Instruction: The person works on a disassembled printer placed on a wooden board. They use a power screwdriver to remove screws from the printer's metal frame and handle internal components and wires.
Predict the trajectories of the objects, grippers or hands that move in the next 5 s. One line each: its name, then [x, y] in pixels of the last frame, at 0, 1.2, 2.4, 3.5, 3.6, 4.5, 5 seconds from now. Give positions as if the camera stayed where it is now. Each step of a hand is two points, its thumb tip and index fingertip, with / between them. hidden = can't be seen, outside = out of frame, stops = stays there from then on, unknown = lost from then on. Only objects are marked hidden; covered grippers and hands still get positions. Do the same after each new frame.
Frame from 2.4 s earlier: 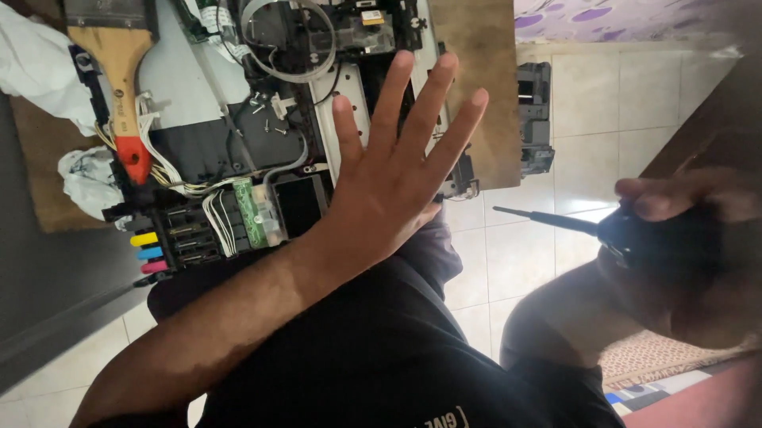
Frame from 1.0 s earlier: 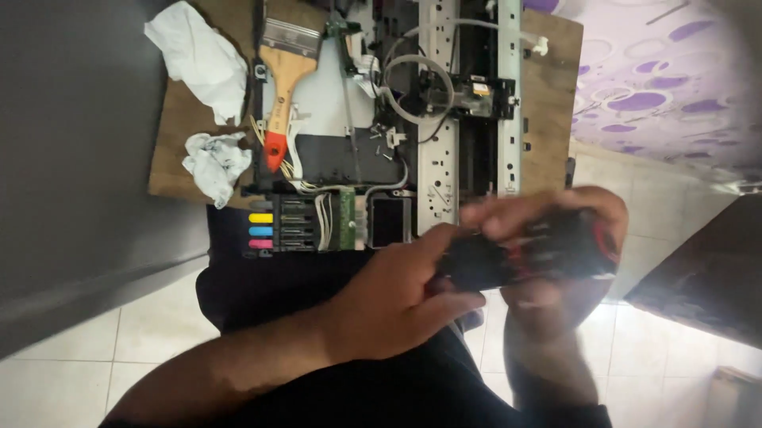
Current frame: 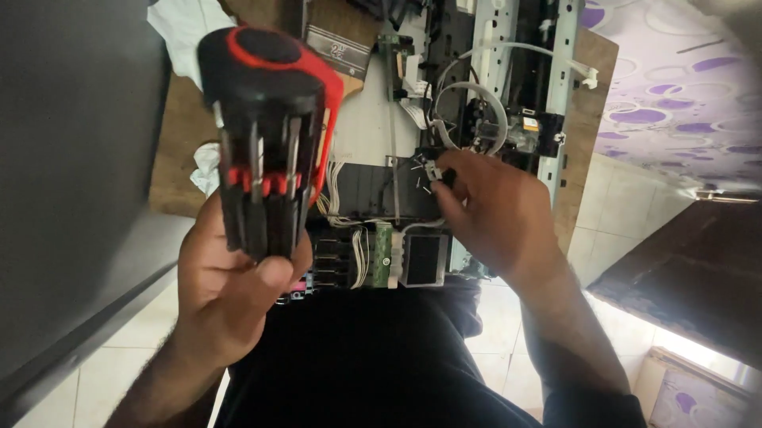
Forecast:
black and red multi-bit screwdriver: [268, 149] [480, 234] [565, 270] [506, 261] [500, 266] [535, 259] [493, 262]
small white plastic clip: [432, 171] [543, 310] [564, 309] [549, 255] stops
left hand: [286, 263]/[293, 201] [493, 311]/[491, 295] [543, 330]/[538, 312] [470, 302]/[494, 270] [460, 307]/[485, 280] [495, 281]/[520, 272] [466, 330]/[485, 284]
right hand: [435, 183]/[435, 161] [546, 305]/[551, 322] [570, 316]/[569, 307] [555, 255]/[552, 253] stops

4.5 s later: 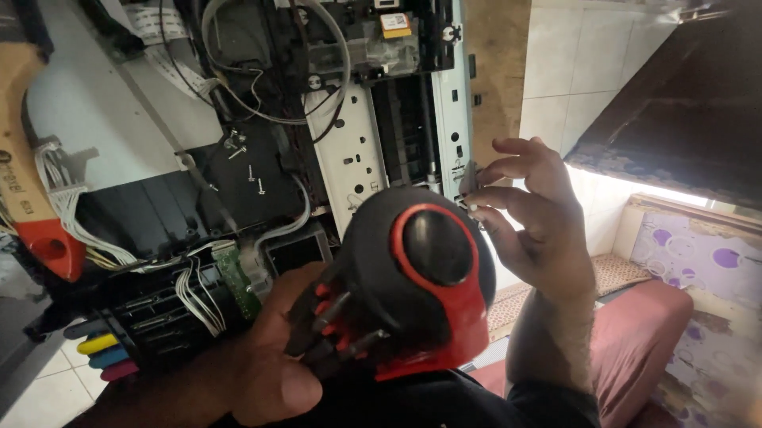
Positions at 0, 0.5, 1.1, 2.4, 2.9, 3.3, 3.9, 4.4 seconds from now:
black and red multi-bit screwdriver: [402, 289] [379, 263] [359, 267] [364, 280] [438, 260] [516, 345] [637, 359] [632, 307]
small white plastic clip: [466, 207] [465, 208] [466, 208] [467, 211] [467, 217] [467, 222] [467, 231] [467, 231]
left hand: [315, 385]/[397, 295] [349, 374]/[370, 301] [350, 369]/[385, 267] [362, 379]/[391, 343] [400, 353]/[413, 262] [428, 384]/[444, 314] [300, 260]/[302, 208] [227, 180]/[237, 199]
right hand: [476, 208]/[470, 203] [477, 208]/[470, 206] [475, 206]/[474, 204] [466, 216]/[490, 185] [485, 240]/[520, 187] [466, 426]/[438, 323] [540, 374]/[566, 307] [559, 321]/[578, 255]

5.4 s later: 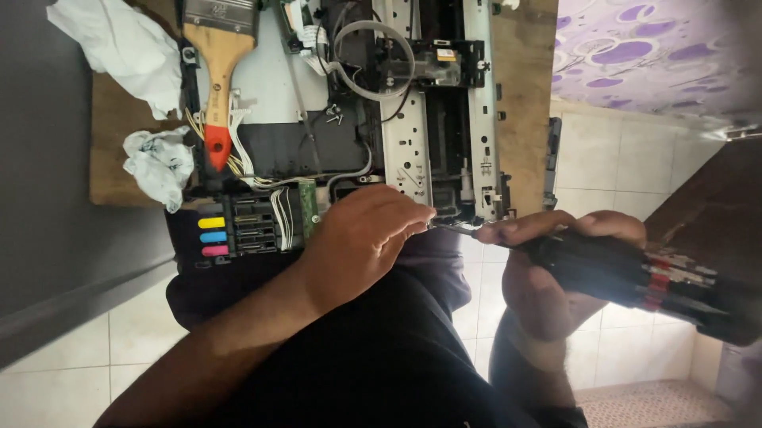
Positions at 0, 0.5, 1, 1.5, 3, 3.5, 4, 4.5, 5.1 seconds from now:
black and red multi-bit screwdriver: [631, 277] [629, 277] [626, 277] [620, 278] [596, 268] [567, 257] [560, 259] [554, 263] [537, 258]
left hand: [423, 225]/[432, 211] [426, 218]/[430, 214] [429, 220]/[429, 217] [427, 220]/[429, 215] [425, 245]/[448, 180] [422, 220]/[433, 155] [425, 230]/[432, 145] [424, 231]/[429, 141] [422, 229]/[427, 139]
right hand: [527, 269]/[581, 228] [524, 267]/[580, 228] [519, 270]/[573, 230] [515, 269]/[569, 229] [500, 259]/[541, 230] [480, 247]/[519, 218] [473, 249]/[511, 221] [468, 252]/[506, 225] [482, 277]/[524, 214]

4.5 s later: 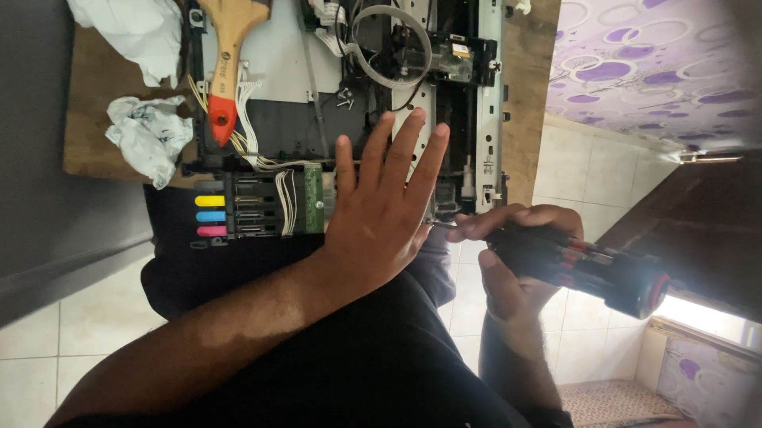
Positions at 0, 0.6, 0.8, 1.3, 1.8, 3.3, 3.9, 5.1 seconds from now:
black and red multi-bit screwdriver: [566, 262] [556, 255] [550, 248] [555, 257] [557, 272] [544, 266] [533, 270] [524, 280]
right hand: [480, 247]/[520, 222] [500, 270]/[543, 212] [484, 259]/[536, 206] [515, 274]/[620, 209] [531, 295]/[564, 236] [498, 269]/[539, 221] [516, 285]/[528, 239] [505, 301]/[509, 280]

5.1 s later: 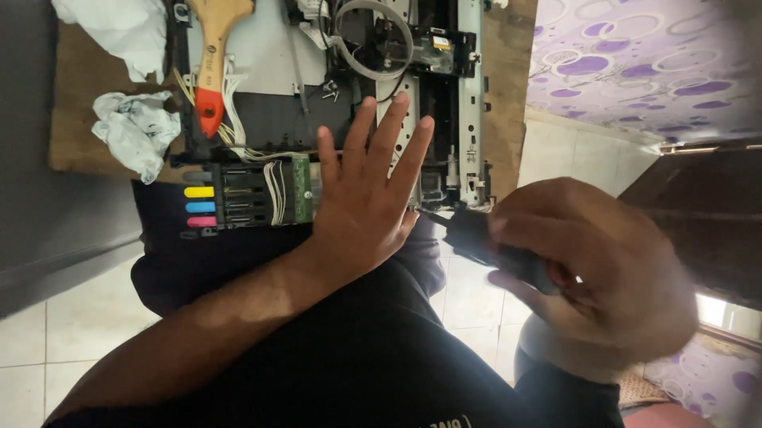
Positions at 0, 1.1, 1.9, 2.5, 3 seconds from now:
black and red multi-bit screwdriver: [512, 247] [521, 249] [516, 231] [517, 238] [519, 223]
right hand: [494, 268]/[497, 249] [508, 271]/[524, 210] [512, 254]/[513, 212] [480, 253]/[507, 218] [491, 247]/[539, 170]

